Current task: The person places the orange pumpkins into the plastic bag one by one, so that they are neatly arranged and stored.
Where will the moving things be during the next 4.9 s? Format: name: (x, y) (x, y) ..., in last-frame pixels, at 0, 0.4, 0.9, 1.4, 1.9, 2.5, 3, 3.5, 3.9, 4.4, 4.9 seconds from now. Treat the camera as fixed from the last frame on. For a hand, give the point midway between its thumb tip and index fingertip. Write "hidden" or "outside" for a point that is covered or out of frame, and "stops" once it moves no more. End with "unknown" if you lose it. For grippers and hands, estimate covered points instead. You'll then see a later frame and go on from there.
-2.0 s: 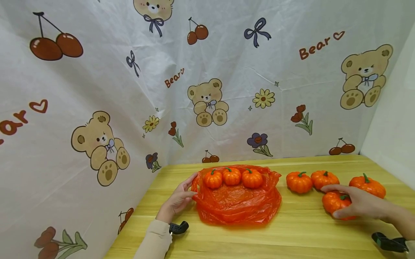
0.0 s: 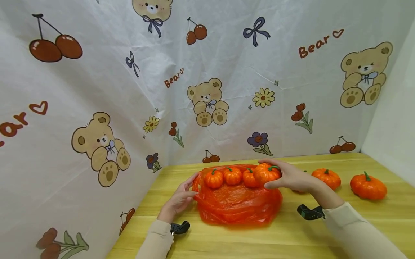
small orange pumpkin: (267, 174) (253, 173) (245, 172) (232, 173) (223, 177) (217, 185) (215, 190) stops
right hand: (265, 175) (251, 171) (244, 172) (231, 172) (222, 178) (216, 187) (218, 190) (220, 188) (225, 182) (240, 179) (254, 175)

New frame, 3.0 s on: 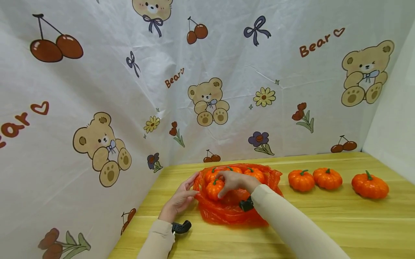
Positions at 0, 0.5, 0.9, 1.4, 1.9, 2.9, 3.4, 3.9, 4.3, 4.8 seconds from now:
small orange pumpkin: (370, 186) (370, 186) (370, 186) (370, 186) (370, 186) (370, 186) (370, 186) (370, 186) (368, 185) (363, 179)
right hand: (219, 189) (221, 187) (227, 182) (241, 178) (256, 174) (321, 158) (359, 158) (364, 169) (362, 177) (356, 173)

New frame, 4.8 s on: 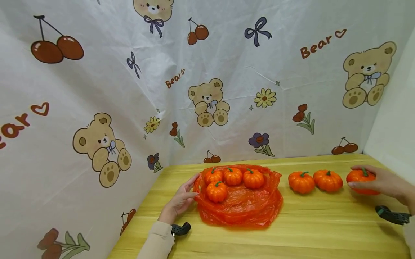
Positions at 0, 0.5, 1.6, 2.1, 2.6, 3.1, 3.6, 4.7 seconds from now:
small orange pumpkin: (364, 181) (349, 173) (270, 166) (252, 174) (239, 180) (236, 187) (236, 190) (236, 192)
right hand: (357, 175) (341, 168) (265, 165) (247, 175) (238, 183) (235, 186) (236, 190) (246, 184)

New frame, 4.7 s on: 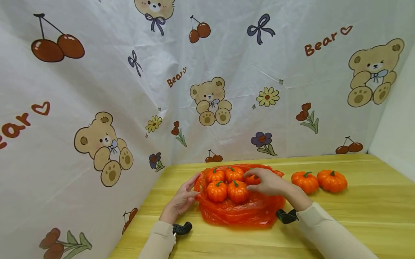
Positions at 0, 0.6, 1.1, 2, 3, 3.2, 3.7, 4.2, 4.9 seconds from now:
small orange pumpkin: (332, 181) (332, 181) (332, 181) (332, 181) (332, 174) (331, 170) (327, 164) (304, 161) (275, 167)
right hand: (248, 184) (273, 173) (307, 159) (332, 173) (333, 172) (334, 168) (329, 161) (303, 159) (274, 166)

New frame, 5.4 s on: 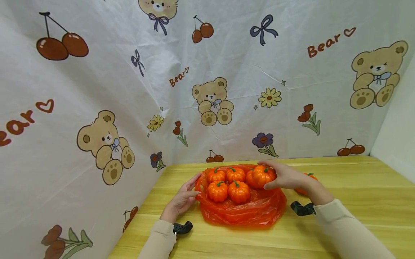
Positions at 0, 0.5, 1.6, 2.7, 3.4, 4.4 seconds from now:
small orange pumpkin: (264, 176) (260, 185) (260, 192) stops
right hand: (264, 176) (260, 188) (264, 189) (295, 168) (304, 174) (306, 182)

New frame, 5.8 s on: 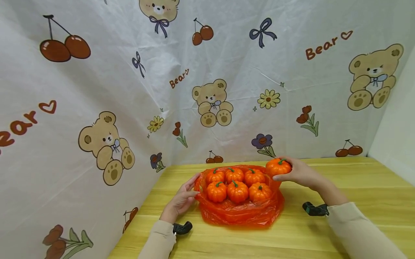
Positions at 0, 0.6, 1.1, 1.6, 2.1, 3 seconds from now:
small orange pumpkin: (278, 168) (257, 175) (241, 184) (238, 194) (239, 203) (239, 207)
right hand: (277, 168) (256, 175) (240, 184) (237, 197) (240, 207) (250, 199)

